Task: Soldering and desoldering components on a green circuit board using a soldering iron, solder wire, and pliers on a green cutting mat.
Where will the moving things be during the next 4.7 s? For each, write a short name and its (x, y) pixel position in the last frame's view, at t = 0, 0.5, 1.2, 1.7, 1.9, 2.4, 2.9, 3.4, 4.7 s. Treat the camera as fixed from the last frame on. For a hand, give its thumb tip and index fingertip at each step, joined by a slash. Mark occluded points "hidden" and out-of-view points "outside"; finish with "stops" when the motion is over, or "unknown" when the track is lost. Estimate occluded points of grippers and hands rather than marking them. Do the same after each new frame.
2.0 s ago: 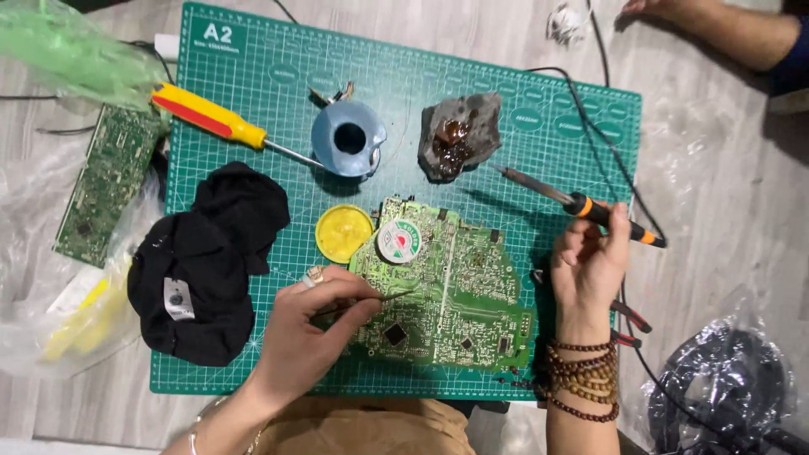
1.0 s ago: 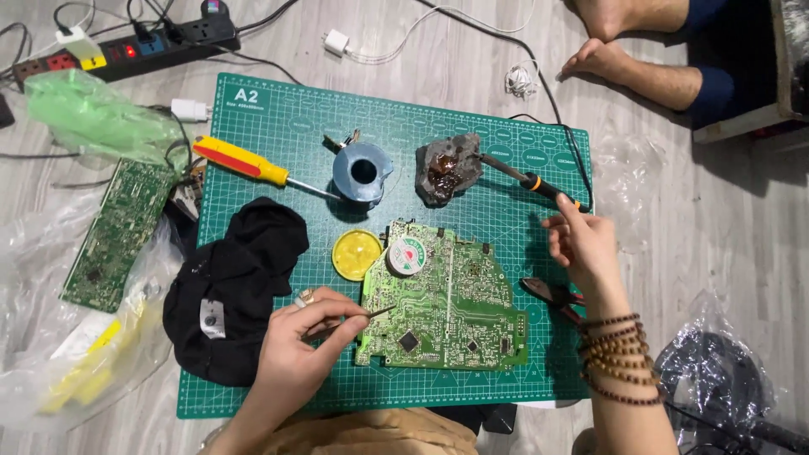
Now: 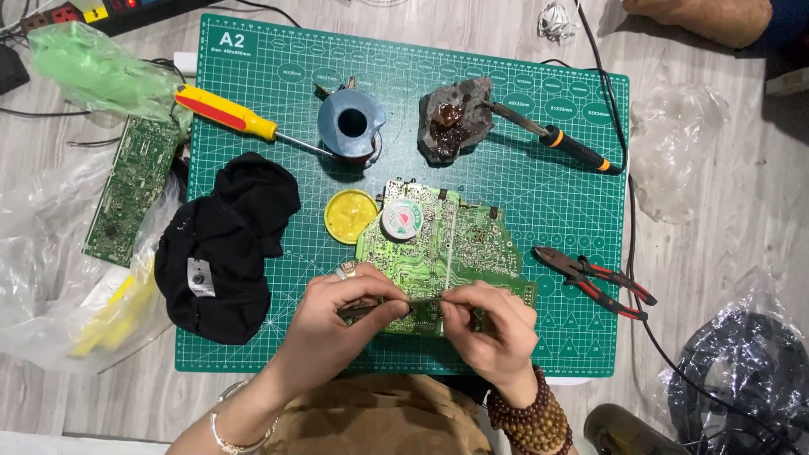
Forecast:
metal tweezers: (379, 305) (400, 336) (417, 355) (404, 454) outside outside outside outside outside
left hand: (406, 313)/(406, 308) (424, 331)/(426, 311) (433, 350)/(436, 336) (430, 403)/(432, 408) (448, 439)/(460, 425) outside outside/(417, 454) outside outside
right hand: (439, 306)/(447, 295) (450, 323)/(455, 312) (449, 348)/(458, 330) (501, 368)/(510, 366) (484, 389)/(499, 389) (466, 431)/(484, 434) (481, 415)/(490, 415) (448, 441)/(454, 432) (447, 429)/(457, 425)

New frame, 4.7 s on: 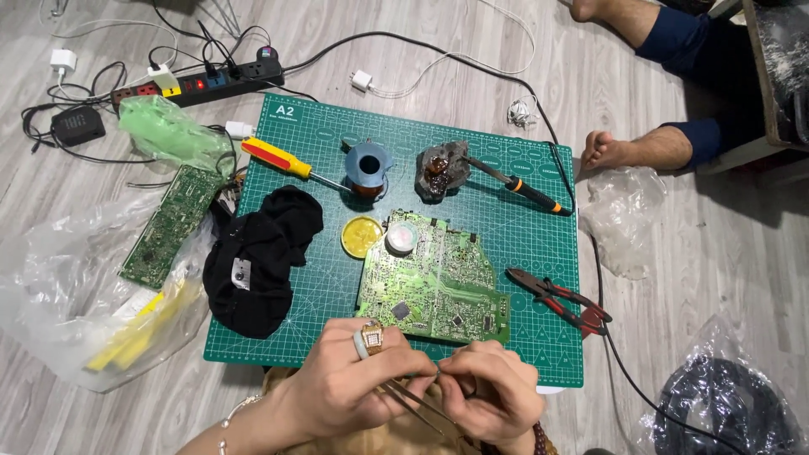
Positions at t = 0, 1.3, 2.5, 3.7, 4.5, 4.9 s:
metal tweezers: (412, 399) (419, 391) (424, 378) (425, 389) stops

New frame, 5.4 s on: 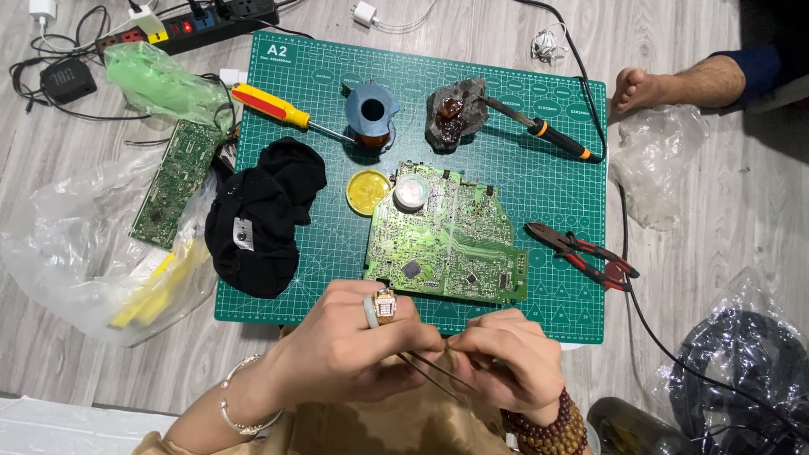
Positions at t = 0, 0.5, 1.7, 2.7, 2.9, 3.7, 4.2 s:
metal tweezers: (431, 369) (432, 360) (442, 357) stops
left hand: (433, 359)/(432, 346) (432, 364)/(434, 343) (435, 368)/(436, 350) stops

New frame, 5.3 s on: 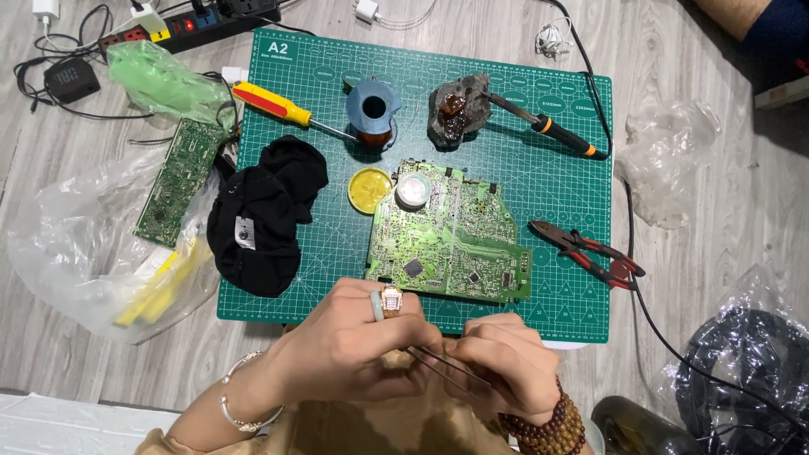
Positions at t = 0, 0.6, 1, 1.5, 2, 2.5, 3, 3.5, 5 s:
metal tweezers: (444, 363) (440, 358) (438, 360) (442, 353) (386, 328) (396, 325) hidden hidden (411, 274)
pliers with red and black handles: (584, 250) (584, 250) (584, 250) (584, 250) (584, 250) (584, 250) (584, 250) (584, 250) (589, 316)
left hand: (429, 370)/(430, 347) (426, 363)/(430, 344) (428, 358)/(428, 341) (430, 363)/(429, 340) (409, 348)/(417, 331) (433, 345)/(440, 328) (423, 330)/(426, 327) (417, 333)/(424, 326) (434, 289)/(437, 278)
right hand: (439, 368)/(451, 353) (442, 365)/(456, 344) (438, 365)/(451, 350) (446, 358)/(457, 337) (457, 344)/(465, 333) (446, 330)/(449, 325) (432, 325)/(434, 320) (538, 277)/(548, 259) (590, 354)/(591, 358)

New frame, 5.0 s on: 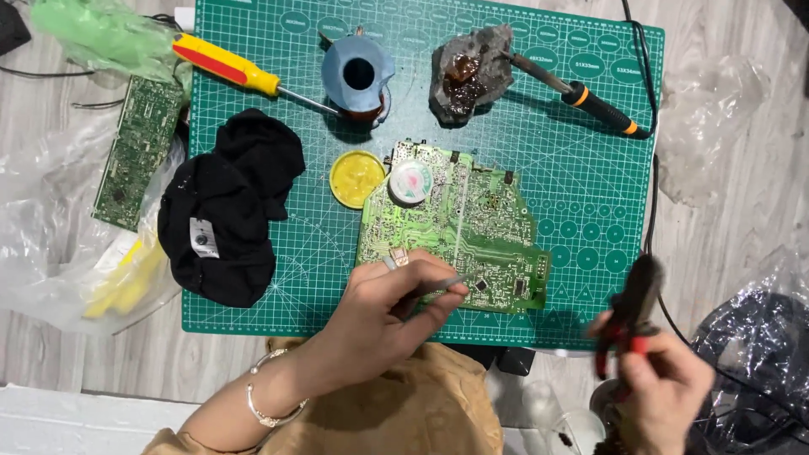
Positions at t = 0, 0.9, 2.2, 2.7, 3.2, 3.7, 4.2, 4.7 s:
metal tweezers: (427, 288) (439, 332) (446, 339) (449, 341) (447, 347) (454, 343) (458, 341) (421, 285)
pliers with red and black handles: (628, 322) (529, 367) (512, 370) (523, 363) (527, 366) (533, 366) (532, 365) (603, 262)
left hand: (455, 307)/(460, 296) (470, 349)/(471, 318) (470, 356)/(479, 333) (471, 356)/(476, 333) (460, 366)/(479, 333) (463, 363)/(482, 329) (472, 359)/(485, 332) (472, 327)/(462, 287)
right hand: (620, 356)/(620, 358) (512, 393)/(533, 386) (495, 398)/(514, 391) (507, 380)/(521, 369) (505, 388)/(527, 372) (513, 373)/(548, 321) (512, 371)/(513, 333) (582, 281)/(622, 252)

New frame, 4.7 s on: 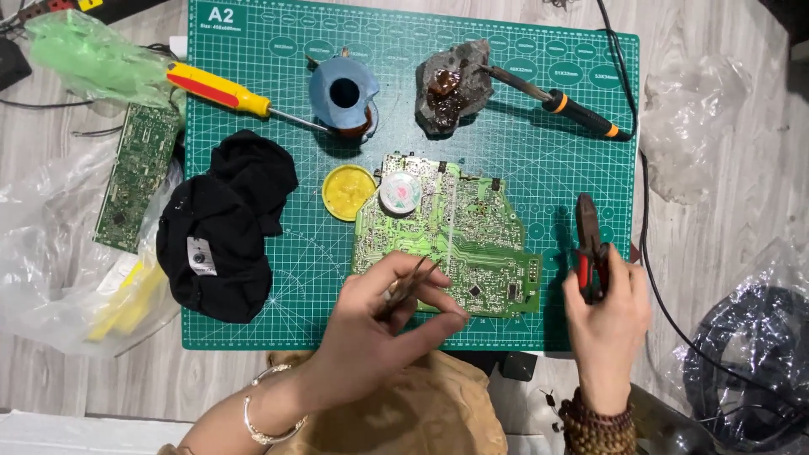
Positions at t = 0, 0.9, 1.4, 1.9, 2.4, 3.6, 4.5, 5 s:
metal tweezers: (407, 286) (430, 299) (429, 335) (459, 364) (455, 364) (452, 374) (449, 348) (440, 339)
left hand: (458, 324)/(447, 285) (451, 341)/(457, 292) (451, 352)/(458, 330) (440, 367)/(456, 338) (423, 365)/(455, 344) (451, 364)/(461, 349) (442, 349)/(447, 336) (430, 345)/(437, 329)
right hand: (573, 276)/(611, 245) (468, 348)/(473, 333) (475, 352)/(486, 334) (447, 373)/(473, 334) (477, 363)/(486, 338) (467, 364)/(485, 348) (476, 355)/(488, 340) (471, 347)/(483, 334)

